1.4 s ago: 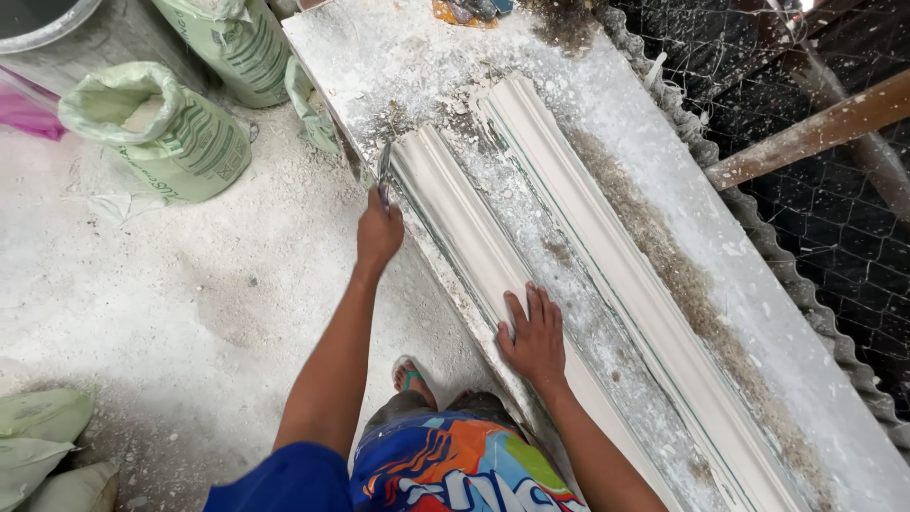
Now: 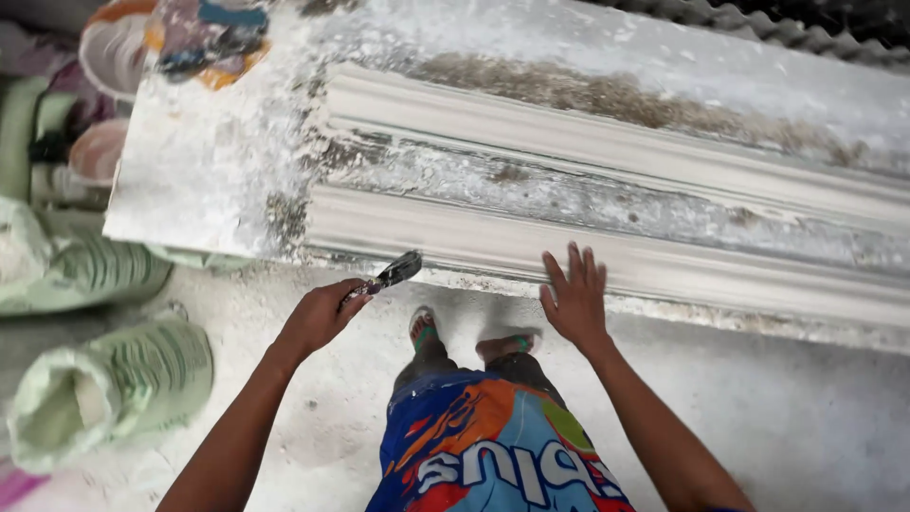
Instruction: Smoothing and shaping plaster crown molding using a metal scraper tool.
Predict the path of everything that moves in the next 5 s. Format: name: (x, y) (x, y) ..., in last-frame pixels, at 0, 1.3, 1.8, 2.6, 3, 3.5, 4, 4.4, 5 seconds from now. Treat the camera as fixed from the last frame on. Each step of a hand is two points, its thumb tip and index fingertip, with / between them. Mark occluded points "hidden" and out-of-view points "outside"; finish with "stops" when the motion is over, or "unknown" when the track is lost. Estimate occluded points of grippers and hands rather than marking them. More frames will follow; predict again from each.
metal scraper with plaster-speckled handle: (387, 276) (514, 288) (579, 295) (629, 308) (673, 324) (732, 334) (715, 324) (789, 342) (806, 341)
left hand: (365, 298)/(366, 286) (492, 309)/(480, 301) (556, 314)/(542, 305) (610, 326)/(589, 318) (654, 347)/(636, 334) (714, 358)/(696, 348) (693, 344)/(682, 326) (767, 364)/(753, 346) (790, 363)/(773, 347)
right hand: (545, 288)/(545, 254) (568, 322)/(595, 300) (559, 334)/(569, 318) (632, 368)/(624, 355) (704, 385)/(694, 372) (757, 362)/(779, 346) (724, 400)/(717, 378) (768, 380)/(756, 368) (865, 368)/(831, 359)

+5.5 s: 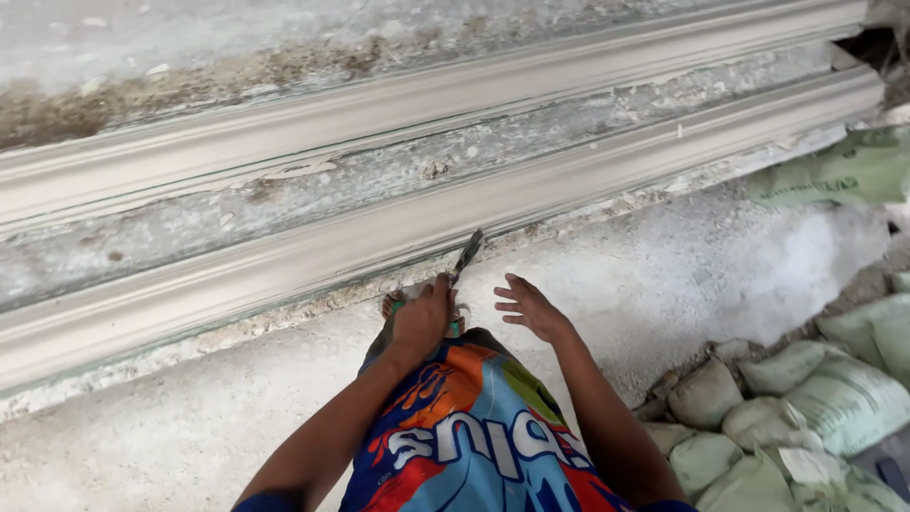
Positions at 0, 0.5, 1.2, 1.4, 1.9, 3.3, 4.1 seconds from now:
metal scraper with plaster-speckled handle: (465, 257) (444, 275) (583, 235) (598, 229) (591, 232) (718, 192) (745, 182)
left hand: (450, 296)/(442, 281) (425, 311)/(416, 295) (569, 269)/(556, 255) (580, 264)/(571, 248) (577, 266)/(566, 255) (705, 220)/(689, 208) (736, 209)/(715, 200)
right hand: (510, 273)/(508, 277) (531, 281)/(527, 284) (592, 249)/(559, 254) (627, 242)/(594, 249) (660, 223)/(630, 231) (738, 204)/(757, 187) (763, 201)/(769, 181)

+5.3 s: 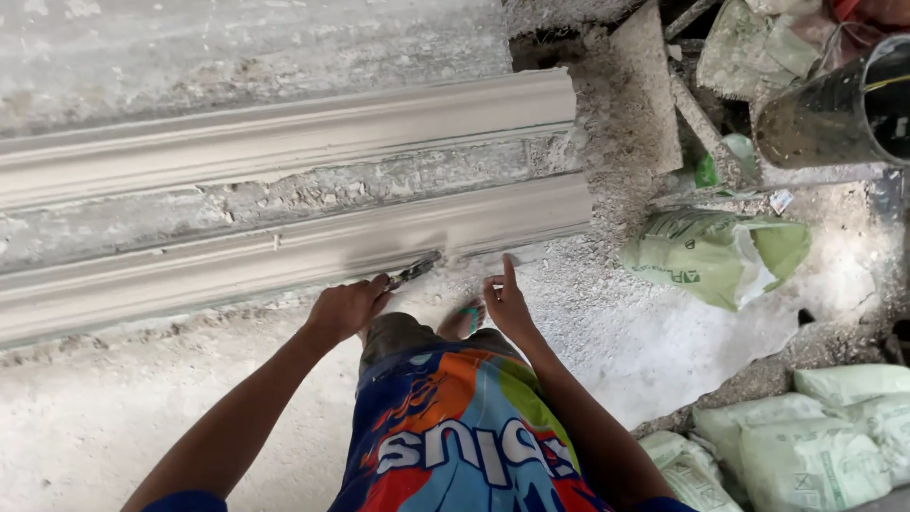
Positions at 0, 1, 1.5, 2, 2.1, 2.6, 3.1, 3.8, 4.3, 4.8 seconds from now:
metal scraper with plaster-speckled handle: (411, 272) (447, 274) (445, 275) (454, 263) (467, 261) (508, 246) (532, 246) (531, 251) (463, 261) (550, 254)
left hand: (383, 297)/(381, 283) (423, 298)/(417, 284) (421, 303)/(413, 287) (433, 290)/(425, 277) (447, 290)/(438, 276) (489, 270)/(479, 257) (522, 268)/(505, 262) (518, 270)/(504, 260) (447, 287)/(434, 275) (535, 279)/(519, 276)
right hand: (487, 287)/(508, 259) (497, 276)/(525, 257) (505, 278)/(522, 258) (535, 275)/(539, 258) (524, 275)/(531, 256) (516, 278)/(518, 266) (531, 311)/(529, 301) (531, 301)/(529, 294) (544, 286)/(538, 280) (572, 279)/(570, 274)

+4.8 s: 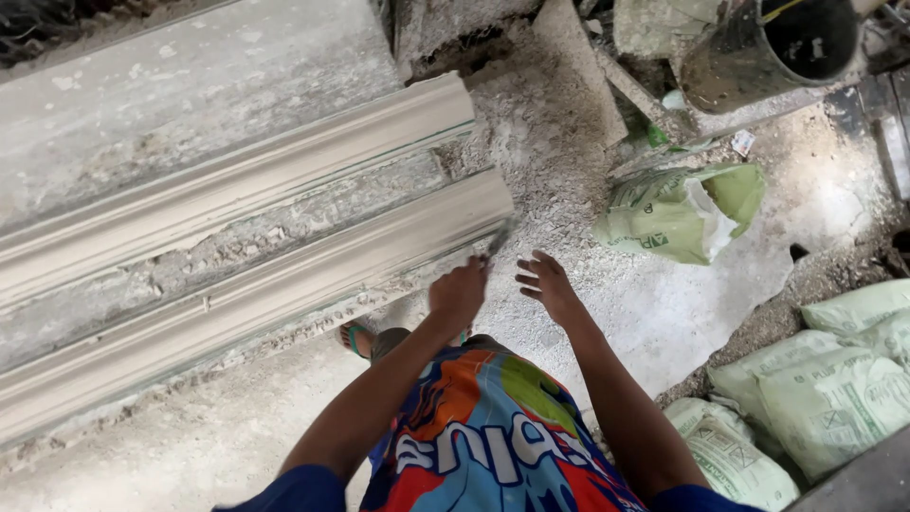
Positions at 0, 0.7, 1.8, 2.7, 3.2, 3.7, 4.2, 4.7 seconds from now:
metal scraper with plaster-speckled handle: (496, 243) (418, 155) outside outside outside outside outside outside
left hand: (486, 273)/(474, 272) (401, 183)/(409, 167) outside outside outside outside outside outside
right hand: (530, 260)/(534, 253) (498, 279)/(495, 273) (380, 350)/(383, 350) outside outside outside outside outside

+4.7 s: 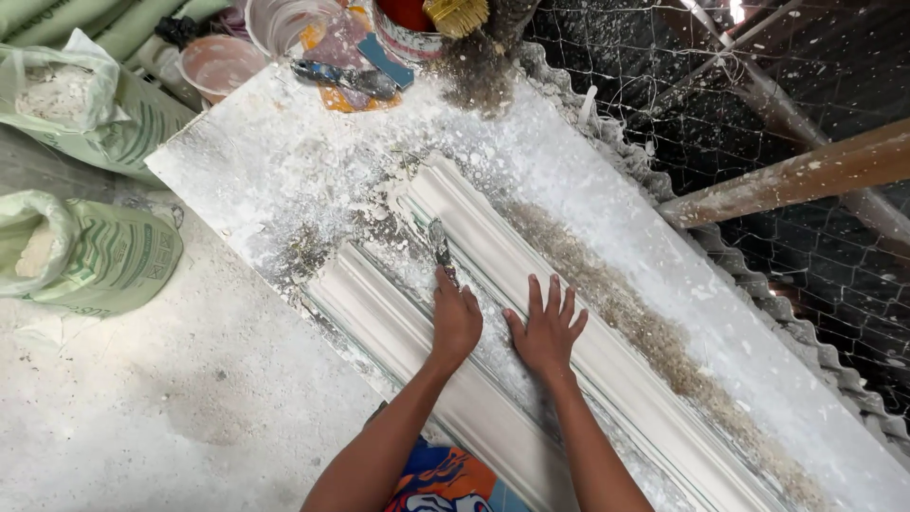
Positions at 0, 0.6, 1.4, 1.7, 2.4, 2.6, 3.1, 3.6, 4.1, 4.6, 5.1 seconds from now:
metal scraper with plaster-speckled handle: (441, 249) (431, 246) (401, 206) (409, 283) (385, 216) (392, 210) (404, 205) (396, 218) (398, 212) (406, 216) (395, 212)
left hand: (465, 292)/(440, 270) (452, 282)/(429, 262) (424, 242)/(402, 222) (418, 317)/(407, 298) (361, 240)/(371, 225) (364, 236)/(372, 222) (378, 229)/(383, 233) (356, 247)/(372, 226) (374, 232)/(377, 226) (378, 247)/(382, 229) (363, 236)/(366, 225)
right hand: (507, 310)/(532, 278) (505, 312)/(531, 281) (503, 311)/(529, 278) (502, 308)/(528, 277) (451, 206)/(453, 192) (423, 181)/(428, 179) (412, 176)/(423, 196) (427, 172)/(418, 179) (431, 173)/(422, 176) stops

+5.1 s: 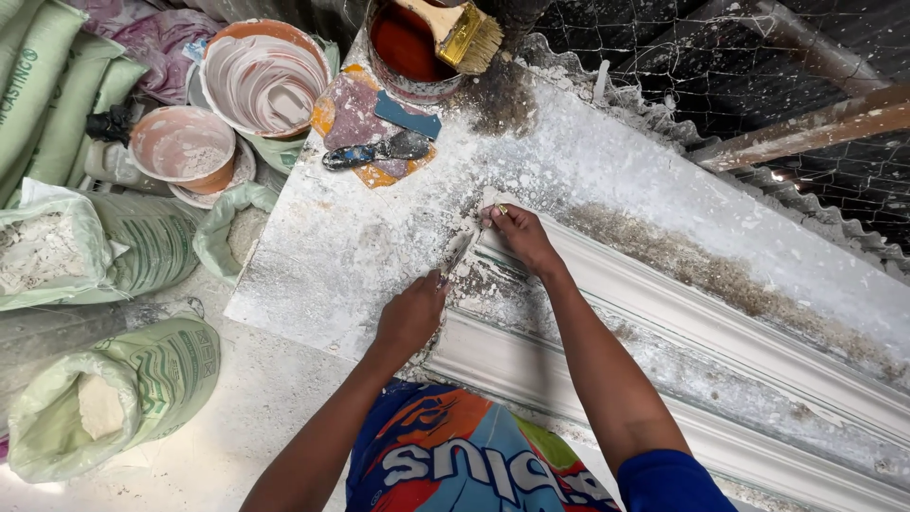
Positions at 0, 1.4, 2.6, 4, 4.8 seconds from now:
metal scraper with plaster-speckled handle: (459, 255) (470, 244) (481, 238) (463, 247) (457, 249)
left hand: (442, 291)/(434, 274) (460, 272)/(453, 262) (466, 264)/(458, 255) (445, 282)/(449, 266) (437, 277)/(437, 262)
right hand: (492, 210)/(482, 214) (517, 222)/(521, 216) (513, 218)/(519, 210) (514, 233)/(513, 219) (495, 230)/(497, 223)

